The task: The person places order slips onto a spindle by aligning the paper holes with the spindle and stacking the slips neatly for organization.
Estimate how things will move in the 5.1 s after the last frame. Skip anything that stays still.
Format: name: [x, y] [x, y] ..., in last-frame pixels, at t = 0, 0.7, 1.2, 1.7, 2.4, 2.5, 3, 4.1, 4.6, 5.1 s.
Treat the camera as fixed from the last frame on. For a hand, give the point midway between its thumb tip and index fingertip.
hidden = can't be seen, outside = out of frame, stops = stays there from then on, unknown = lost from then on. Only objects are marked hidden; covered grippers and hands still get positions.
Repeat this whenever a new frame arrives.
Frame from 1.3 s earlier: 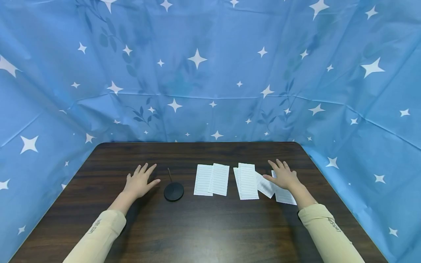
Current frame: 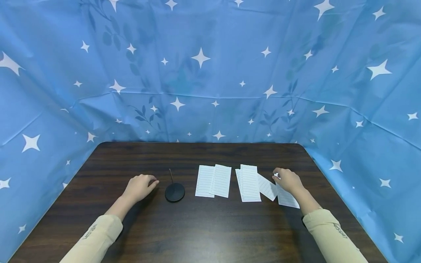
left hand: [159, 182] [163, 188] [166, 191] [170, 192] [173, 192] [173, 192] [176, 192] stops
right hand: [278, 177] [268, 179] [264, 180] [255, 183] [239, 191] [237, 193] [231, 193] [222, 182] stops

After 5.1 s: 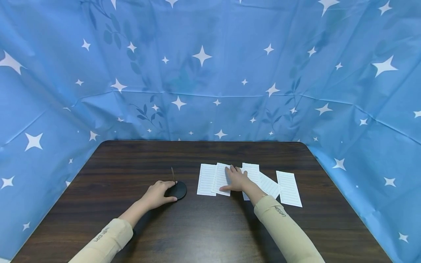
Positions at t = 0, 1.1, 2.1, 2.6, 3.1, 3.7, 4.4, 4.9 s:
white lined order slip: [223, 179] [220, 178] [216, 173] [217, 174] [216, 175] [211, 180] [201, 179] [191, 178]
right hand: [226, 179] [224, 176] [226, 178] [225, 175] [224, 178] [219, 181] [208, 181] [200, 179]

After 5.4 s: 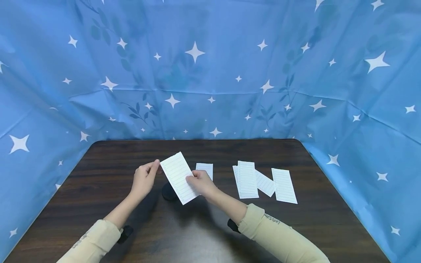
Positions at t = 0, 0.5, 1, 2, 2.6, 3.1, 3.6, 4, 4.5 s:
white lined order slip: [179, 178] [180, 177] [179, 178] [181, 182] [183, 185] [184, 188] [184, 194] [185, 197] [184, 200]
left hand: [163, 165] [169, 166] [168, 167] [168, 170] [169, 174] [169, 177] [170, 182] [171, 185] [170, 187]
right hand: [188, 179] [187, 179] [188, 178] [189, 184] [196, 189] [198, 193] [199, 200] [200, 202] [199, 205]

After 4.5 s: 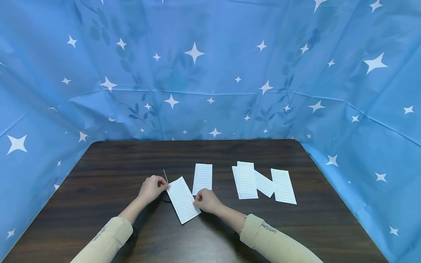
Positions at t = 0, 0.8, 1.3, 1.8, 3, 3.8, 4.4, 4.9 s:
right hand: [199, 205] [200, 207] [200, 207] [200, 206] [205, 182] stops

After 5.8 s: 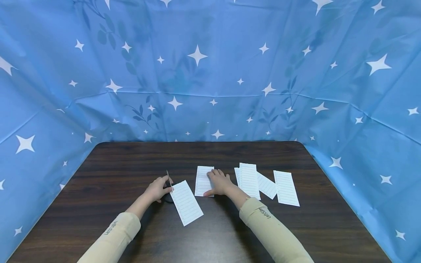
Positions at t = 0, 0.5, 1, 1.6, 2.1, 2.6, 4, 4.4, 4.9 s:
white lined order slip: [205, 181] [204, 181] [205, 178] [211, 171] [210, 171] [206, 180] [203, 177] [201, 177] [194, 174]
left hand: [175, 187] [175, 188] [175, 188] [175, 188] [175, 188] [175, 188] [177, 186] [178, 185] [170, 179]
right hand: [209, 185] [210, 186] [211, 180] [214, 172] [217, 178] [218, 181] [216, 180] [215, 179] [208, 177]

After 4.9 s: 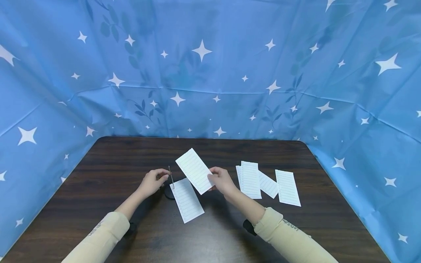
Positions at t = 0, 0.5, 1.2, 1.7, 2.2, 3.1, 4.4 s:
white lined order slip: [195, 171] [187, 171] [184, 175] [184, 178] [184, 179] [185, 185] [187, 189]
left hand: [171, 175] [167, 162] [171, 165] [172, 167] [172, 166] [173, 170] [172, 175]
right hand: [210, 175] [202, 177] [198, 181] [197, 184] [197, 186] [197, 192] [203, 199]

